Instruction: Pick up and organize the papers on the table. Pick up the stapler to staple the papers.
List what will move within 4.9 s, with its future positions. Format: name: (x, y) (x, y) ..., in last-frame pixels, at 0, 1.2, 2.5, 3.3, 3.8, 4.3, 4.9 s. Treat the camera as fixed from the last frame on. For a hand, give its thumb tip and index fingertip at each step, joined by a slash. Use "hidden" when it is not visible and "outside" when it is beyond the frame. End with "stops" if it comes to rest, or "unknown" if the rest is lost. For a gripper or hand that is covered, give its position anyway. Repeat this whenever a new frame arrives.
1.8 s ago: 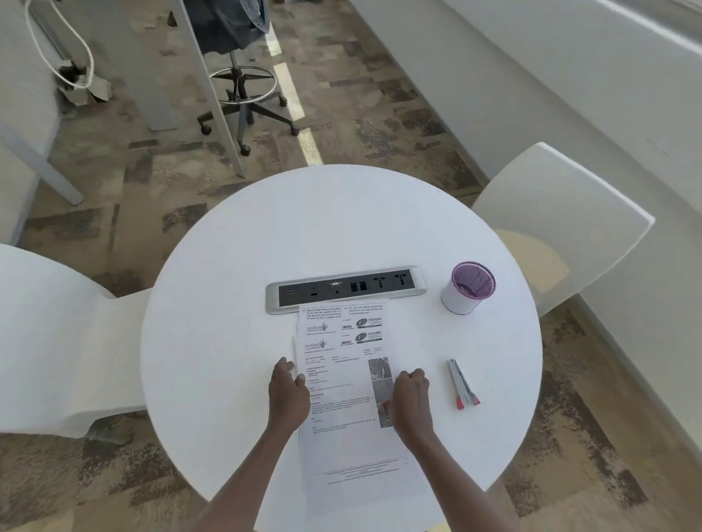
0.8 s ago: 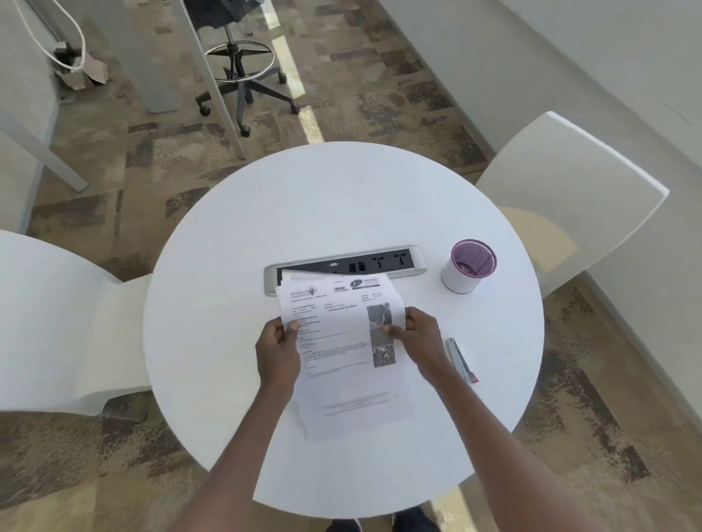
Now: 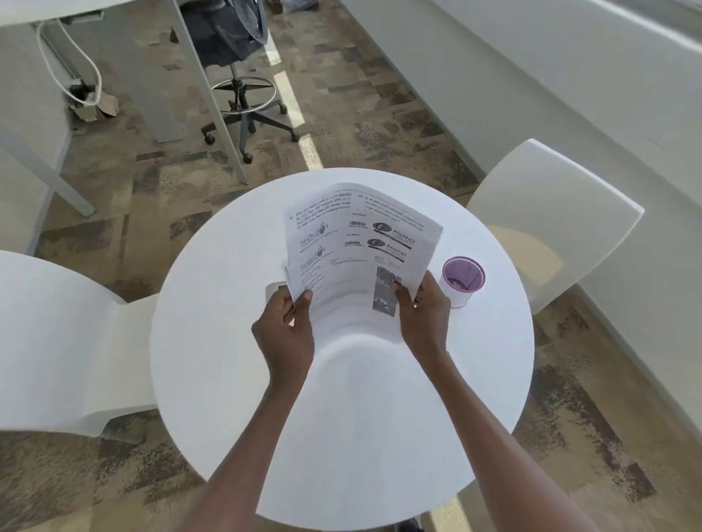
stack of printed papers: (356, 263) (355, 274) (365, 233) (378, 286) (362, 298) (362, 299) (370, 300)
small silver and pink stapler: (454, 377) (454, 377) (454, 377) (454, 377) (454, 377) (452, 373) (452, 347)
left hand: (304, 294)/(302, 311) (304, 272)/(303, 296) (321, 320)/(344, 322) (366, 318)/(353, 310) (359, 328)/(340, 326) (357, 333)/(340, 332) (360, 331)/(346, 324)
right hand: (398, 287)/(399, 282) (406, 272)/(428, 259) (351, 271)/(359, 259) (394, 295)/(388, 293) (440, 341)/(442, 337) (452, 370)/(457, 367) (438, 338)/(435, 335)

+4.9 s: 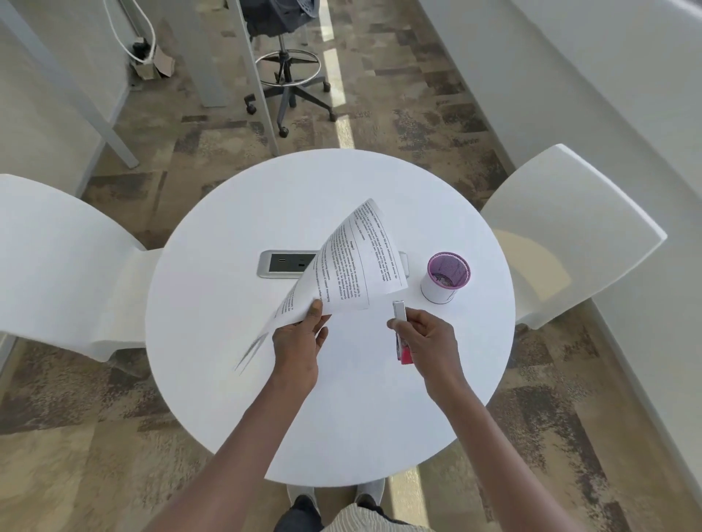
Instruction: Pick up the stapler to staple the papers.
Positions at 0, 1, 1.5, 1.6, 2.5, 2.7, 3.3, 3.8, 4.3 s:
stack of printed papers: (335, 274) (347, 253) (353, 249) (352, 249) (344, 238) (335, 216) (359, 230) stops
small silver and pink stapler: (401, 332) (363, 316) (360, 315) (359, 317) (371, 315) (384, 309) (367, 301) (369, 297) (370, 295)
left hand: (321, 303)/(311, 294) (335, 298)/(331, 281) (336, 294)/(338, 279) (338, 295)/(336, 278) (336, 284)/(334, 272) (341, 269)/(321, 249) (338, 273)/(335, 254) stops
right hand: (394, 323)/(392, 319) (355, 308)/(353, 288) (359, 306)/(358, 289) (359, 306)/(357, 290) (375, 289)/(357, 299) (393, 285)/(377, 284) (363, 290)/(365, 273) (365, 285)/(365, 268) (356, 291)/(362, 263)

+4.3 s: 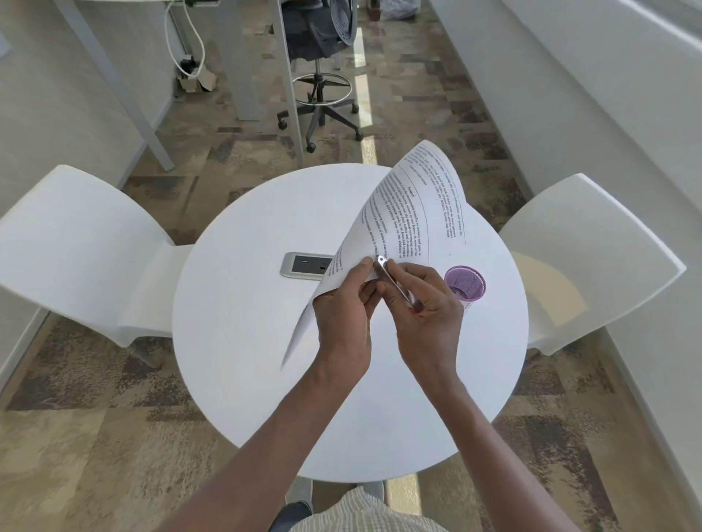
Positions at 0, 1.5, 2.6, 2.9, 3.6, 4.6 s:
stack of printed papers: (386, 228) (387, 229) (380, 208) (374, 219) (338, 288) (343, 289)
small silver and pink stapler: (397, 283) (438, 276) (400, 252) (398, 251) (374, 257) (379, 259)
left hand: (367, 263)/(366, 253) (365, 258)/(362, 249) (343, 247)/(343, 220) (336, 241)/(339, 224) (333, 219)/(342, 242) (344, 223)/(353, 242)
right hand: (381, 283)/(389, 258) (402, 258)/(405, 269) (360, 234)/(371, 237) (358, 234)/(375, 238) (362, 257)/(368, 241) (372, 261)/(373, 236)

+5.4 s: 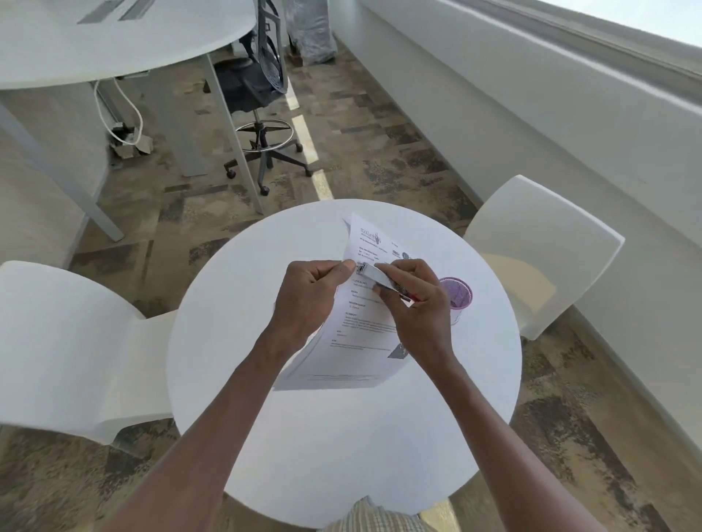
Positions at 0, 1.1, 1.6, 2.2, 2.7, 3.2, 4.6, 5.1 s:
stack of printed papers: (356, 313) (381, 315) (383, 338) (390, 325) (387, 329) (391, 366) (376, 326) (369, 346)
small silver and pink stapler: (384, 281) (403, 277) (406, 284) (409, 291) (414, 289) (409, 290) (405, 291) (403, 286)
left hand: (349, 259)/(360, 274) (366, 259)/(378, 258) (368, 267)/(378, 263) (373, 278)/(380, 271) (376, 279)/(380, 268) (382, 287)/(391, 282) (366, 278)/(369, 269) (370, 276)/(375, 265)
right hand: (380, 285)/(375, 264) (400, 280)/(395, 256) (402, 288)/(394, 264) (412, 292)/(399, 270) (417, 291)/(404, 269) (405, 293)/(396, 272) (400, 295)/(388, 274) (394, 289)/(385, 268)

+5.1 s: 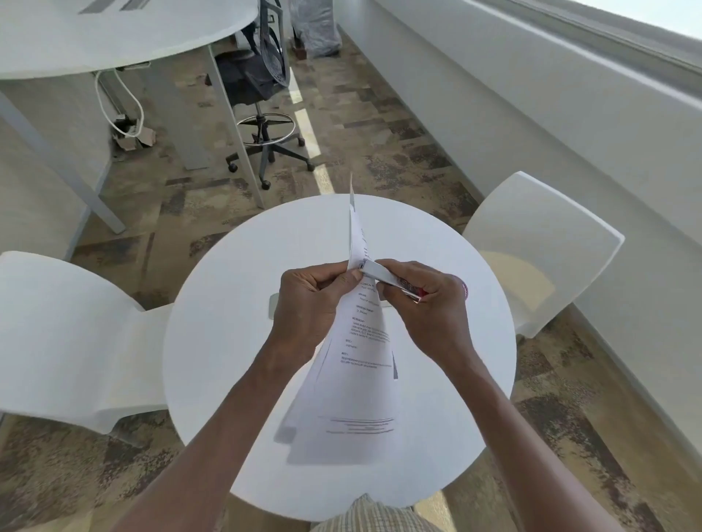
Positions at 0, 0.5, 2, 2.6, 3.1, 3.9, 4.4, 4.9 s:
stack of printed papers: (356, 340) (366, 311) (347, 292) (332, 310) (354, 353) (350, 354) (347, 355) (343, 359)
small silver and pink stapler: (392, 281) (393, 271) (379, 323) (371, 349) (406, 376) (403, 380) (397, 376) (391, 374)
left hand: (359, 271)/(364, 260) (353, 260)/(354, 246) (351, 314)/(351, 310) (354, 325)/(354, 321) (382, 366)/(381, 364) (384, 369)/(383, 367) stops
right hand: (383, 283)/(374, 262) (388, 276)/(379, 253) (356, 335)/(377, 330) (353, 356)/(368, 376) (401, 375)/(401, 379) (401, 377)/(394, 376) (397, 375)/(397, 393) (390, 373)/(384, 380)

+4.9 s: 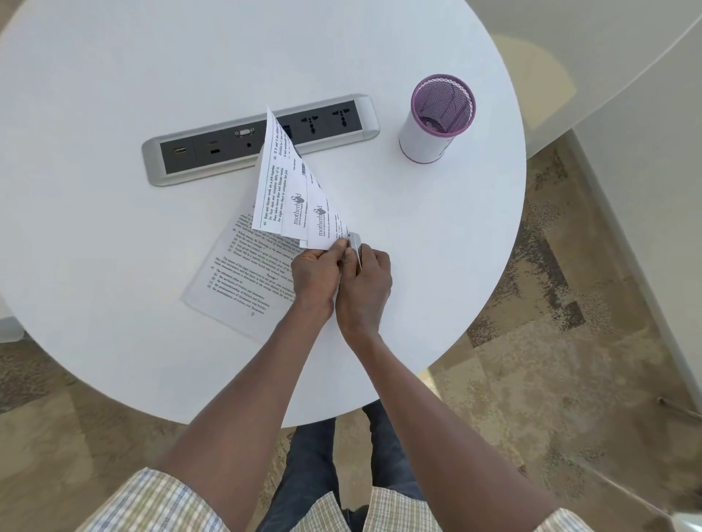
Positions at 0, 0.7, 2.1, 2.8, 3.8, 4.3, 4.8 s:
stack of printed papers: (283, 236) (281, 236) (280, 236) (279, 236) (278, 242) (277, 245) (271, 248)
small silver and pink stapler: (355, 250) (355, 248) (353, 240) (377, 239) (390, 256) (381, 262) (407, 266)
left hand: (345, 245)/(348, 242) (346, 244)/(349, 239) (343, 243)/(342, 239) (343, 242)/(343, 241) (339, 246)/(330, 241) (334, 249)/(327, 243) (328, 255)/(322, 245)
right hand: (354, 250)/(346, 258) (353, 244)/(350, 255) (364, 245)/(363, 255) (372, 235)/(384, 263) (383, 262)/(374, 234) (375, 256)/(371, 250) (400, 264)/(393, 246)

